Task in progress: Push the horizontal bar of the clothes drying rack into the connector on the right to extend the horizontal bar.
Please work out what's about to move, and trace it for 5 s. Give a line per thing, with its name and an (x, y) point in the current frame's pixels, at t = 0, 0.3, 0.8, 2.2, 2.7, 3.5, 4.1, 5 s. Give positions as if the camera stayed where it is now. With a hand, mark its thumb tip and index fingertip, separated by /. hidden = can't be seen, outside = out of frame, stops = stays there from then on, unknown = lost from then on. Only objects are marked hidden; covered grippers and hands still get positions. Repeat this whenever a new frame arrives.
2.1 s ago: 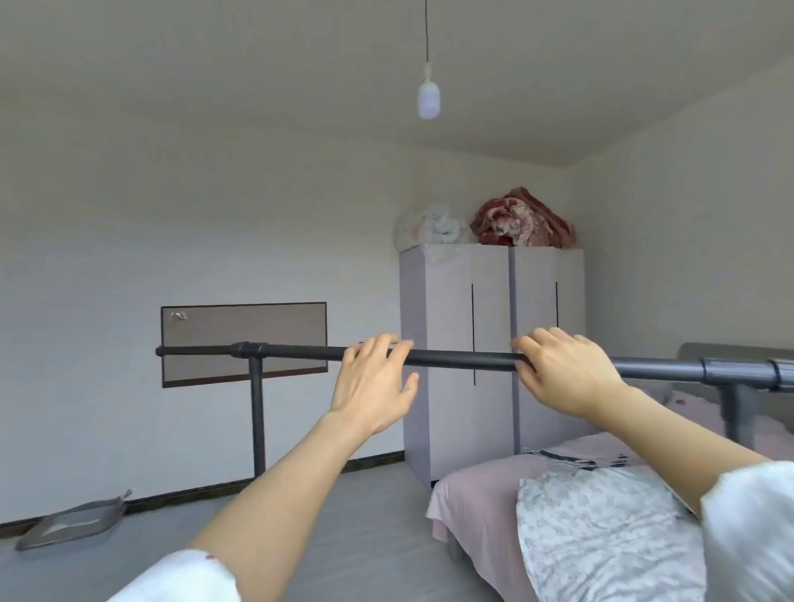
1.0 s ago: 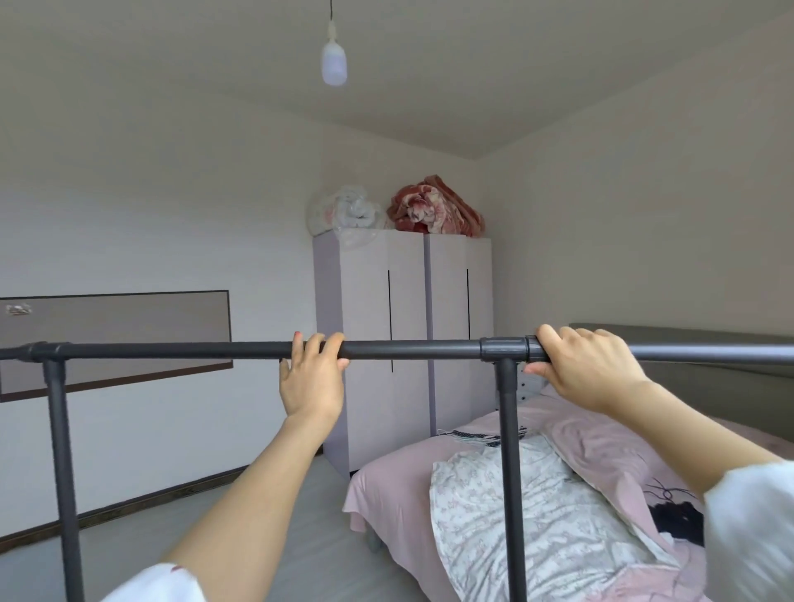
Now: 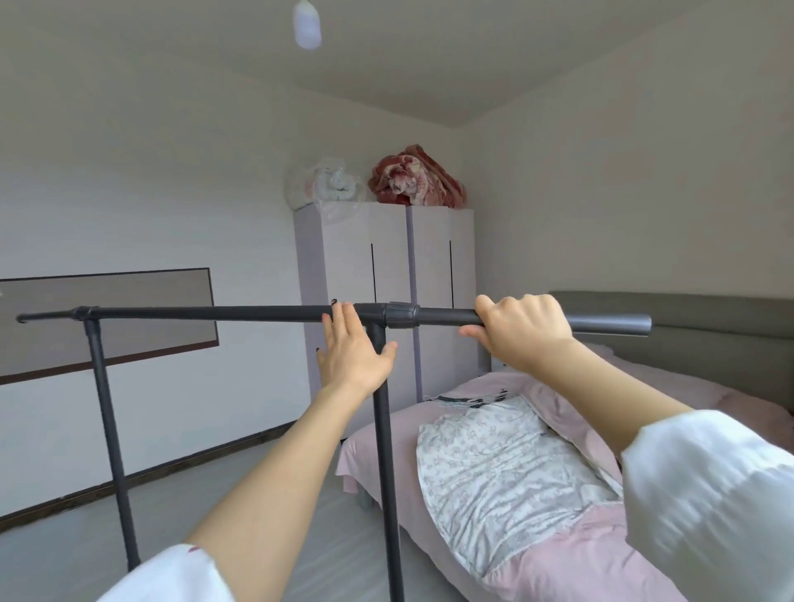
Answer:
black metal clothes drying rack: (223, 314) (211, 311) (163, 308) (163, 292) (151, 291) (146, 289) (159, 286) (165, 287)
left hand: (389, 342)/(343, 302) (354, 377)/(308, 309) (245, 337)/(250, 291) (197, 311)/(202, 287) (186, 308)/(189, 286) (171, 304)/(176, 286) (184, 300)/(186, 284) (202, 317)/(197, 310)
right hand: (457, 321)/(493, 314) (405, 320)/(437, 314) (292, 317)/(309, 311) (227, 301)/(223, 297) (209, 297)/(208, 295) (194, 294)/(194, 291) (202, 291)/(202, 290) (223, 293)/(222, 290)

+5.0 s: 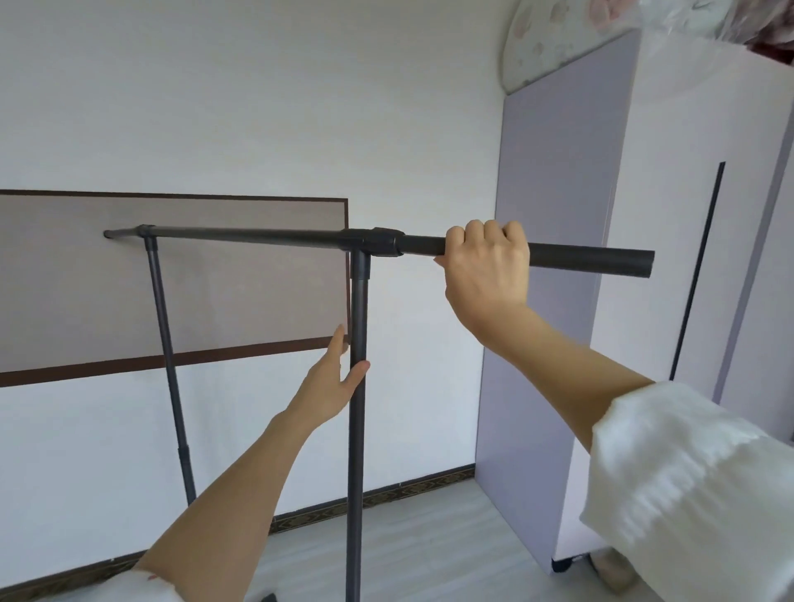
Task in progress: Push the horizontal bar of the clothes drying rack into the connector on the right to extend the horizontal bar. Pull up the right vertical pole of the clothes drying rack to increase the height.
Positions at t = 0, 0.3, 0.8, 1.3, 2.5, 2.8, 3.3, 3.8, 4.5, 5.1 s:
black metal clothes drying rack: (246, 236) (261, 235) (279, 227) (284, 225) (322, 225) (332, 224) (369, 222) (374, 223) (394, 227) (400, 225)
left hand: (366, 359)/(345, 325) (392, 348)/(389, 350) (415, 316)/(410, 317) (417, 292)/(411, 295) (414, 276)/(409, 276) (422, 272)/(417, 272) (445, 271)/(439, 271) (447, 270)/(442, 271) (462, 272)/(457, 271) (465, 272)/(461, 272)
right hand: (458, 283)/(465, 273) (464, 271)/(459, 231) (479, 266)/(465, 227) (454, 307)/(444, 292) (409, 313)/(409, 314) (416, 307)/(416, 307) (439, 303)/(438, 304) (438, 306)/(437, 308) (456, 312)/(455, 311) (460, 311)/(458, 311)

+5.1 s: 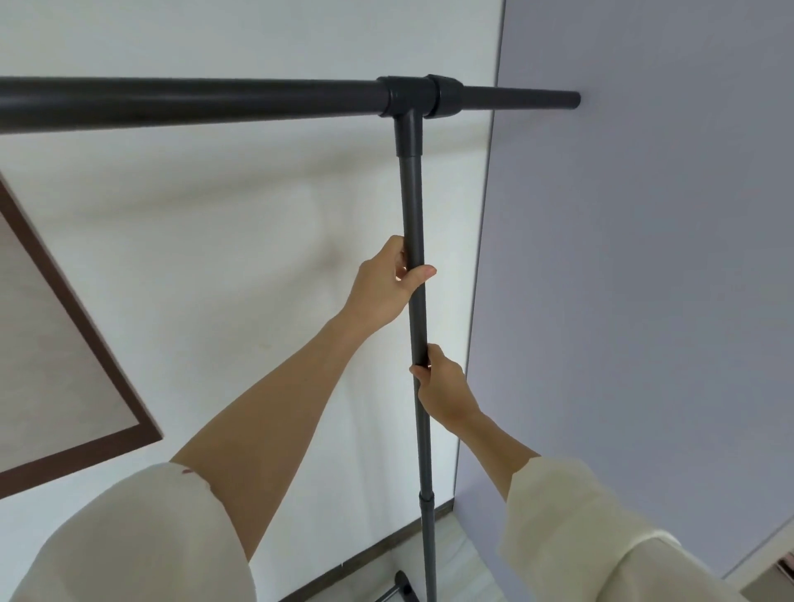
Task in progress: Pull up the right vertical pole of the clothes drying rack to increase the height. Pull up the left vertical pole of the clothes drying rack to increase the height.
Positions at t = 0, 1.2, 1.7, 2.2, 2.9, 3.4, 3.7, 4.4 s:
black metal clothes drying rack: (192, 101) (178, 84) (154, 95) outside outside outside outside outside
left hand: (431, 264)/(415, 258) (415, 289)/(405, 256) (395, 310)/(379, 270) (155, 471)/(142, 436) unknown
right hand: (419, 364)/(416, 360) (403, 397)/(404, 393) (403, 414)/(410, 414) (279, 446)/(276, 441) outside outside outside outside

